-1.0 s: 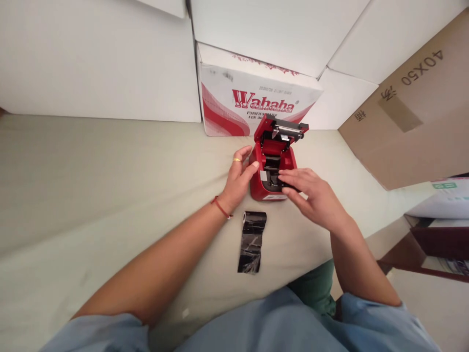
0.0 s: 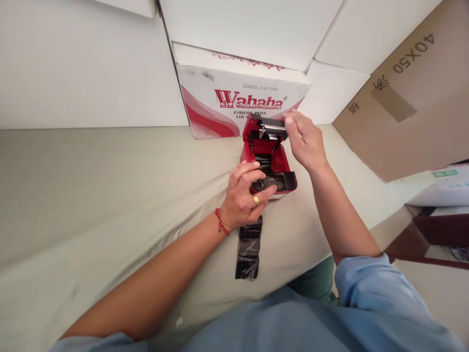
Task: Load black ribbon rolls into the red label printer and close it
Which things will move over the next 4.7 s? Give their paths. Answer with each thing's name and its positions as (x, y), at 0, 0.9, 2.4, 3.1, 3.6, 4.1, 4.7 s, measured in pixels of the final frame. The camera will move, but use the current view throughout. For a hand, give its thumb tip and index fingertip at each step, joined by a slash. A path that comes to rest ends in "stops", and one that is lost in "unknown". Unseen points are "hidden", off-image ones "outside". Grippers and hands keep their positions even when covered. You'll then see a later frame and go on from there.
black ribbon roll: (263, 163) hidden (265, 165) (265, 166) (335, 199) (291, 243) (285, 220)
black ribbon roll: (251, 228) (251, 228) (251, 228) (251, 228) (251, 228) (251, 228) (258, 236)
left hand: (266, 198)/(277, 193) (255, 177)/(250, 150) (254, 176)/(246, 142) stops
right hand: (279, 123)/(274, 113) (277, 180)/(273, 164) (278, 153)/(273, 162) (267, 165)/(266, 161) (323, 206)/(312, 197) (269, 217)/(263, 220) (262, 235)/(254, 226)

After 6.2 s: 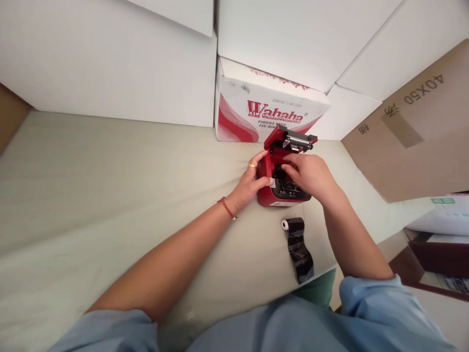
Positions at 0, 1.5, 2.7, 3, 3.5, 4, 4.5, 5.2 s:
black ribbon roll: (280, 174) (285, 176) hidden hidden (283, 174) (281, 173) (292, 171) (258, 238)
left hand: (271, 180)/(268, 152) (284, 208)/(298, 204) (272, 183)/(261, 143) (275, 185)/(262, 142) (274, 185)/(266, 147) (271, 184)/(267, 150) stops
right hand: (287, 166)/(282, 166) (315, 151)/(298, 149) (298, 191)/(288, 180) (309, 201)/(292, 196) (310, 197)/(294, 200) (290, 169)/(280, 171) (295, 176)/(290, 168) (292, 219)/(283, 217)

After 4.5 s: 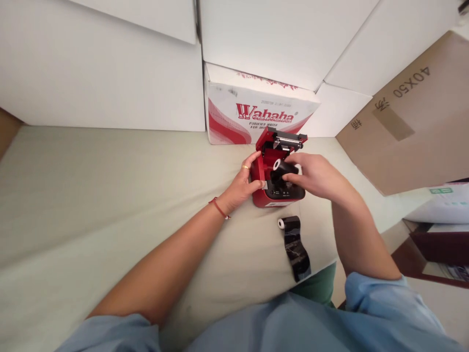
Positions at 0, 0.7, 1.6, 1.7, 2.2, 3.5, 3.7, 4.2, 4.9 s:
black ribbon roll: (291, 226) (292, 227) (286, 230) (286, 229) (285, 219) (275, 167) (273, 166) (273, 173) (275, 171)
black ribbon roll: (284, 170) (254, 238) stops
left hand: (264, 184)/(260, 152) (265, 183)/(261, 152) (264, 183)/(263, 153) (264, 182)/(265, 155) (263, 182)/(265, 157) (263, 182)/(263, 152) (263, 182)/(262, 152) (263, 183)/(261, 151) (274, 203)/(290, 197)
right hand: (287, 175)/(282, 168) (286, 218)/(278, 216) (284, 224)/(269, 221) (285, 223)/(271, 220) (285, 225)/(278, 212) (278, 164)/(271, 161) (275, 165)/(267, 161) (289, 201)/(279, 190) (286, 209)/(279, 192)

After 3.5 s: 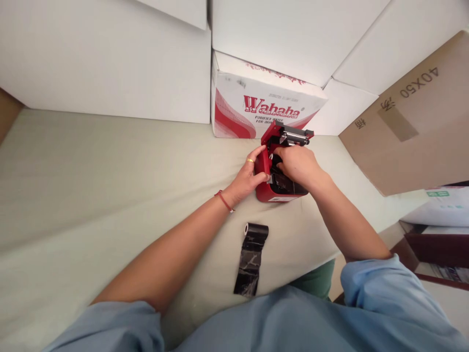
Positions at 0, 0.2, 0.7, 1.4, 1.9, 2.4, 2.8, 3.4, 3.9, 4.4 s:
left hand: (267, 177)/(267, 147) (266, 177)/(267, 146) (267, 178)/(265, 146) (278, 198)/(294, 193) (276, 199)/(295, 195) (276, 192)/(288, 172) (271, 177)/(269, 149) (271, 178)/(261, 139) (270, 180)/(264, 146) (268, 179)/(264, 147)
right hand: (283, 160)/(275, 157) (280, 161)/(271, 156) (294, 196)/(284, 185) (290, 204)/(283, 187) (308, 129)/(289, 128) (295, 179)/(283, 170) (294, 180)/(281, 172) (297, 199)/(287, 192) (321, 169)/(302, 183) (283, 163)/(277, 164)

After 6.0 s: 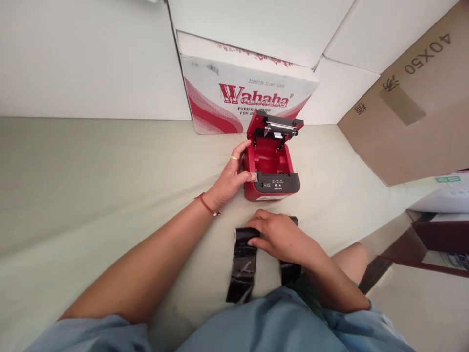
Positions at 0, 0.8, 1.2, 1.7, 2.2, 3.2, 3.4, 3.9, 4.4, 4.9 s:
black ribbon roll: (247, 237) (268, 155) (268, 162) (267, 164) (267, 161) hidden hidden hidden hidden (268, 166)
left hand: (257, 176)/(252, 142) (255, 177)/(252, 142) (255, 177)/(252, 141) (255, 175)/(253, 142) (272, 200)/(285, 189) (270, 201)/(280, 188) (262, 187)/(265, 161) (255, 173)/(245, 137) (256, 178)/(243, 133) (256, 177)/(249, 138)
right hand: (251, 244)/(246, 236) (275, 156)/(269, 151) (270, 158)/(265, 151) (283, 203)/(271, 186) (287, 197)/(276, 188) (278, 185)/(274, 162) (277, 186)/(274, 162) (281, 185)/(274, 170) (293, 192)/(278, 190) (297, 155)/(286, 156)

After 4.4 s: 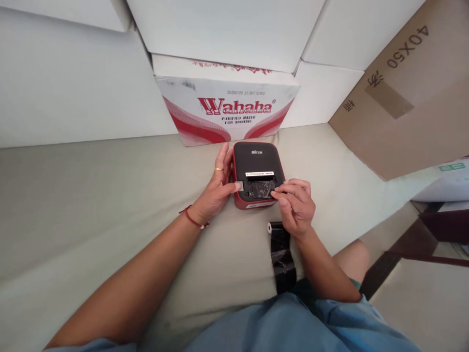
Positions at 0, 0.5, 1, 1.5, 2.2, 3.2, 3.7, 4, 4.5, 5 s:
black ribbon roll: (278, 231) (278, 231) (278, 231) (279, 230) (279, 229) (267, 166) (257, 163) (253, 171) stops
black ribbon roll: hidden (254, 172) (257, 170) (262, 244) (230, 237) stops
left hand: (242, 187)/(227, 143) (242, 186)/(233, 146) (244, 184)/(238, 149) (243, 183)/(237, 148) (241, 184)/(236, 149) (244, 183)/(235, 145) (243, 182)/(238, 147) (243, 183)/(238, 148) (243, 183)/(237, 148) (252, 194)/(258, 179)
right hand: (279, 198)/(266, 197) (278, 161)/(270, 162) (260, 171)/(254, 165) (258, 256)/(254, 241) (288, 226)/(280, 225) (273, 169)/(266, 157) (260, 165)/(254, 156) (258, 165)/(252, 155) (268, 211)/(259, 190) (267, 209)/(258, 191)

